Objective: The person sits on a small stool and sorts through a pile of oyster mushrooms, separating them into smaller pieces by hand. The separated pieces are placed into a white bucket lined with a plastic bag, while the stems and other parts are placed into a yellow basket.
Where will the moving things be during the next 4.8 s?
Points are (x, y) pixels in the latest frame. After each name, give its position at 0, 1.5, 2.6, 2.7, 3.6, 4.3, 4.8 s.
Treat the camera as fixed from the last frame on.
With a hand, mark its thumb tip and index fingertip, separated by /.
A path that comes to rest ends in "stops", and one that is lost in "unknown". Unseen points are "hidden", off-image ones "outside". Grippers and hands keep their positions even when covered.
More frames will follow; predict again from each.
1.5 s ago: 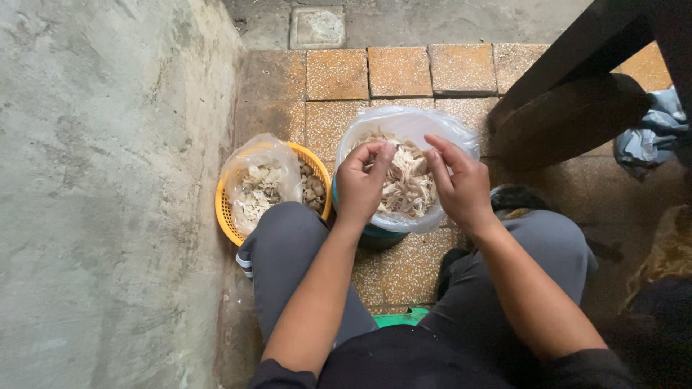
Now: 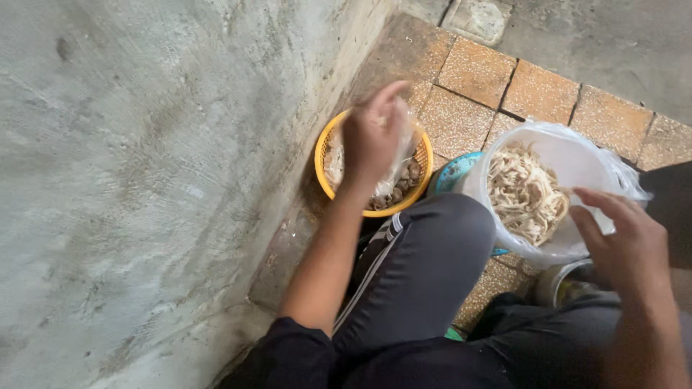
handful of oyster mushrooms: hidden hidden (354, 152) (354, 144) (562, 193) (553, 178) (530, 170)
left hand: (394, 115)/(397, 100) (384, 140)/(367, 142) (363, 156)/(359, 145) (361, 146)/(364, 137) (565, 213)/(564, 186) (546, 179)/(547, 178) (548, 188)/(543, 166)
right hand: (577, 214)/(583, 194) (568, 255)/(572, 235) (588, 234)/(595, 218) (592, 236)/(598, 217) (573, 208)/(574, 192) (573, 200)/(579, 193) (569, 203)/(564, 202)

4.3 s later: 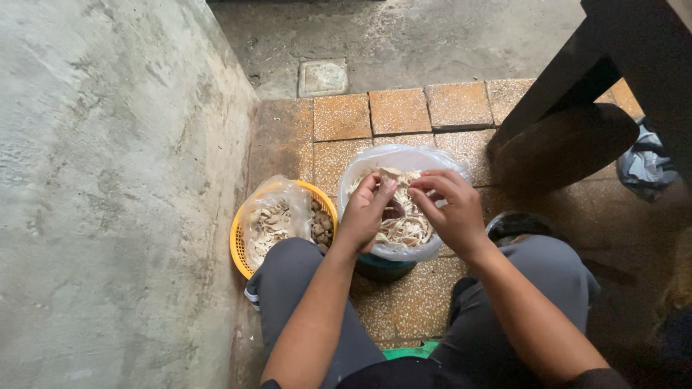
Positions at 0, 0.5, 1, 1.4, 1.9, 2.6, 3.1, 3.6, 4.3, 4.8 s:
handful of oyster mushrooms: (394, 179) (377, 180) (377, 187) (373, 185) (366, 174) (408, 185) (341, 170) (366, 172) (393, 185) (398, 192)
left hand: (391, 181)/(397, 178) (394, 188)/(388, 171) (399, 189)/(395, 186) (392, 183)/(388, 182) (371, 178)/(372, 169) (408, 199)/(408, 181) (363, 169)/(358, 165) (385, 178)/(376, 166) (408, 197)/(399, 187) (407, 205)/(405, 193)
right hand: (411, 191)/(413, 183) (417, 191)/(417, 191) (423, 181)/(424, 188) (407, 202)/(405, 193) (482, 141)/(518, 107) (416, 193)/(413, 188) (429, 181)/(426, 164) (437, 174)/(445, 152) (415, 197)/(412, 188) (415, 202)/(411, 198)

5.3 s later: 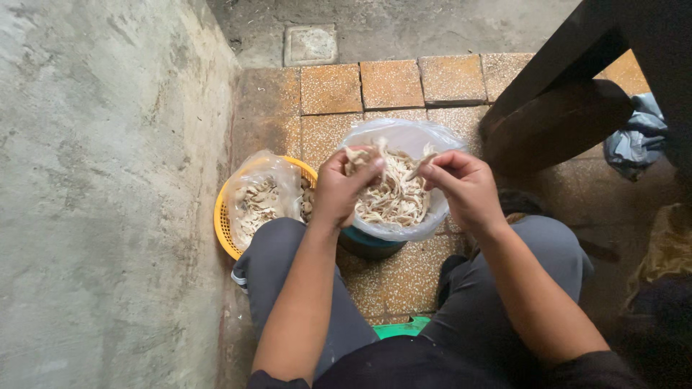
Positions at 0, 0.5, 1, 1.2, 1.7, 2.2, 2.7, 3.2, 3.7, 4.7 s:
handful of oyster mushrooms: (364, 158) (388, 169) (391, 176) (389, 173) (370, 164) (383, 165) (367, 159) (399, 166) (350, 152) (391, 163)
left hand: (381, 166)/(376, 156) (402, 184)/(398, 170) (399, 191)/(400, 175) (400, 183)/(399, 170) (389, 167)/(383, 156) (397, 174)/(383, 140) (381, 161)/(370, 145) (397, 175)/(400, 159) (354, 148)/(349, 137) (399, 167)/(399, 160)
right hand: (429, 170)/(427, 169) (422, 182)/(412, 174) (415, 187)/(412, 180) (414, 187)/(411, 178) (424, 177)/(419, 173) (405, 177)/(405, 171) (432, 161)/(430, 147) (409, 178)/(408, 171) (429, 165)/(427, 160) (415, 170)/(412, 164)

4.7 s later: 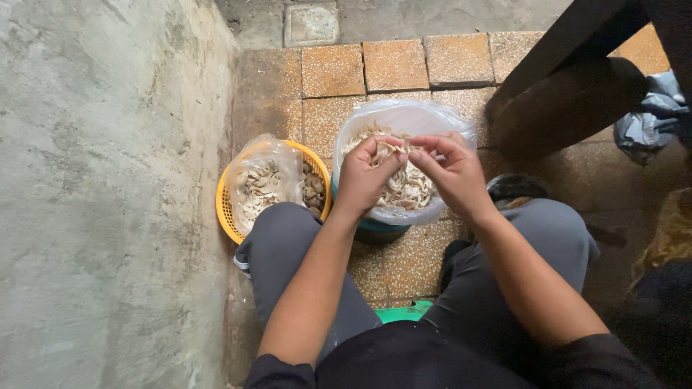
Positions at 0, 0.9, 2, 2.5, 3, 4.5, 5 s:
handful of oyster mushrooms: (394, 149) (381, 140) (395, 159) (392, 149) (371, 138) (402, 152) (373, 139)
left hand: (402, 154)/(402, 146) (386, 147)/(383, 124) (396, 157)/(396, 153) (391, 157)/(390, 129) (376, 143)/(372, 132) (397, 160)/(399, 153) (376, 146)/(377, 137)
right hand: (418, 156)/(415, 150) (418, 153)/(417, 151) (419, 162)/(413, 167) (410, 158)/(410, 149) (434, 142)/(434, 142) (410, 164)/(408, 161) (422, 152)/(421, 151)

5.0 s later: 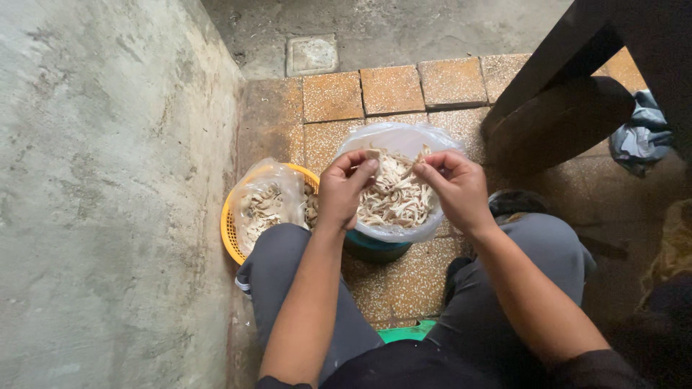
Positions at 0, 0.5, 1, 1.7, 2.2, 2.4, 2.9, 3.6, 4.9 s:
handful of oyster mushrooms: (372, 157) (391, 162) (403, 166) (402, 168) hidden hidden hidden hidden hidden
left hand: (375, 163)/(376, 154) (386, 172)/(387, 163) (399, 174)/(400, 169) (399, 175)/(402, 171) (370, 167)/(372, 153) (347, 159)/(353, 145) (230, 243)/(227, 234) (296, 200)/(292, 190) (398, 167)/(399, 153)
right hand: (419, 167)/(418, 166) (428, 160)/(426, 160) (410, 173)/(407, 173) (408, 174)/(405, 170) (426, 165)/(425, 148) (426, 163)/(417, 147) (410, 181)/(409, 172) (427, 184)/(426, 173) (406, 168)/(404, 160)

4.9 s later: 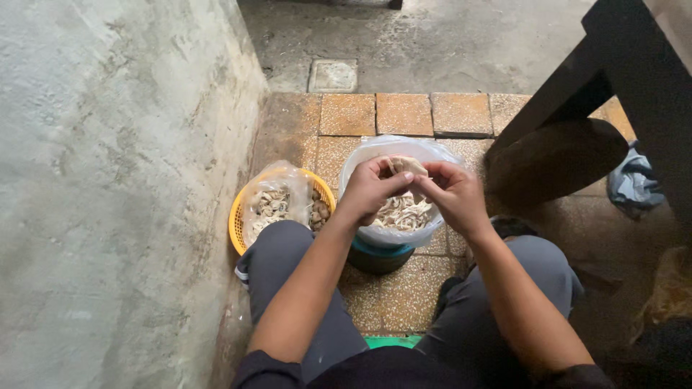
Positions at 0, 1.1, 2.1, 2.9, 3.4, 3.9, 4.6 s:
left hand: (410, 176)/(412, 164) (413, 178)/(415, 167) (410, 183)/(411, 178) (412, 182)/(412, 179) (407, 178)/(409, 173) (412, 175)/(414, 176) (400, 174)/(407, 155)
right hand: (417, 178)/(415, 171) (424, 180)/(420, 177) (419, 182)/(426, 156) (420, 180)/(417, 179) (433, 173)/(433, 173) (422, 180)/(418, 180) (416, 181)/(418, 173)

